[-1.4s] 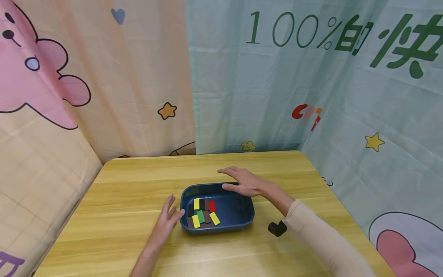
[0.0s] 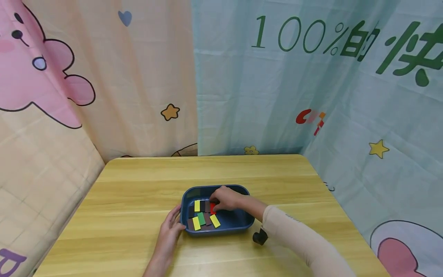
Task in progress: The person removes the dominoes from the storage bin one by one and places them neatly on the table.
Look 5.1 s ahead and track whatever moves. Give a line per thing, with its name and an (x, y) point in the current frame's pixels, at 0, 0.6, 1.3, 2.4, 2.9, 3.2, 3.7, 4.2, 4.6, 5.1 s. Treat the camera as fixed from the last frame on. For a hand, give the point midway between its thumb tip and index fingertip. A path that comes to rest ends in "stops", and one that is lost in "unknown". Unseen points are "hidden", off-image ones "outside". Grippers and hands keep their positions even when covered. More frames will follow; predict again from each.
red domino: (213, 209) (213, 208) (223, 193) (258, 195) stops
right hand: (209, 207) (209, 208) (217, 190) (254, 191) (256, 192) unknown

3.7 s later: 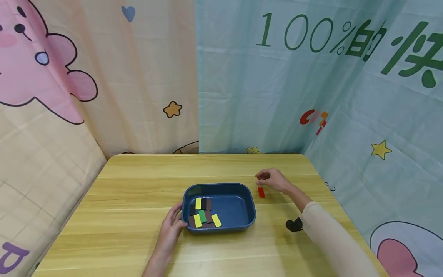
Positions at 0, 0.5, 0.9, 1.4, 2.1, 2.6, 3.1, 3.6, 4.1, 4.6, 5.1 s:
yellow domino: (216, 220) (216, 220) (216, 220) (216, 220) (216, 220) (215, 217) (215, 212) (232, 203) (253, 191) (269, 185) (271, 193)
right hand: (255, 181) (240, 184) (223, 193) (212, 214) (212, 220) (212, 219) (209, 212) (226, 205) (249, 190) (266, 184) (270, 191)

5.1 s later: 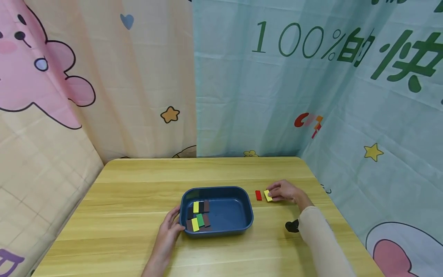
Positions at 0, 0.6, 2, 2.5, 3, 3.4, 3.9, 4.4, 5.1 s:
brown domino: (206, 206) (206, 206) (206, 206) (206, 206) (206, 206) (206, 206) (207, 208) (210, 212) (213, 212)
right hand: (267, 193) (266, 195) (240, 182) (225, 188) (207, 199) (204, 204) (205, 208) (210, 213) (214, 213)

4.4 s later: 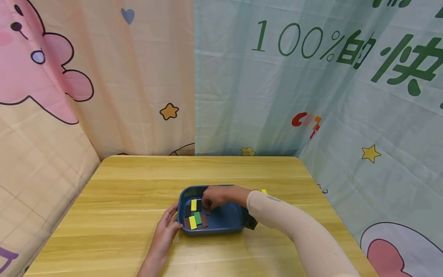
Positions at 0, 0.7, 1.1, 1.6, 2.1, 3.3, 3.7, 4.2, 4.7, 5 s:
brown domino: (208, 210) (211, 211) (213, 206) (222, 193) (245, 184) (272, 194) stops
right hand: (207, 212) (212, 212) (214, 208) (224, 197) (245, 188) (272, 196) (274, 198) (274, 197) (268, 193) (261, 193)

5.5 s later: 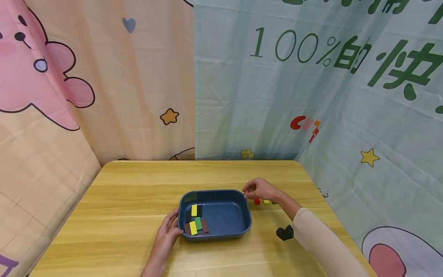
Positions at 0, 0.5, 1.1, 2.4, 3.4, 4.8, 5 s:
brown domino: (205, 226) (205, 226) (205, 226) (204, 225) (204, 225) (223, 200) (231, 196)
right hand: (243, 196) (235, 190) (216, 198) (200, 225) (203, 226) (223, 203) (232, 199)

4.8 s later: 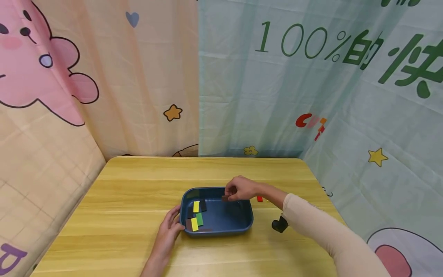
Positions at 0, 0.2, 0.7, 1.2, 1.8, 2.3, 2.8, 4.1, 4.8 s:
brown domino: (226, 198) (234, 194) (250, 185) (273, 183) (282, 194) stops
right hand: (226, 200) (235, 196) (251, 187) (272, 185) (283, 195) (284, 199) (284, 198) (257, 186) (243, 187)

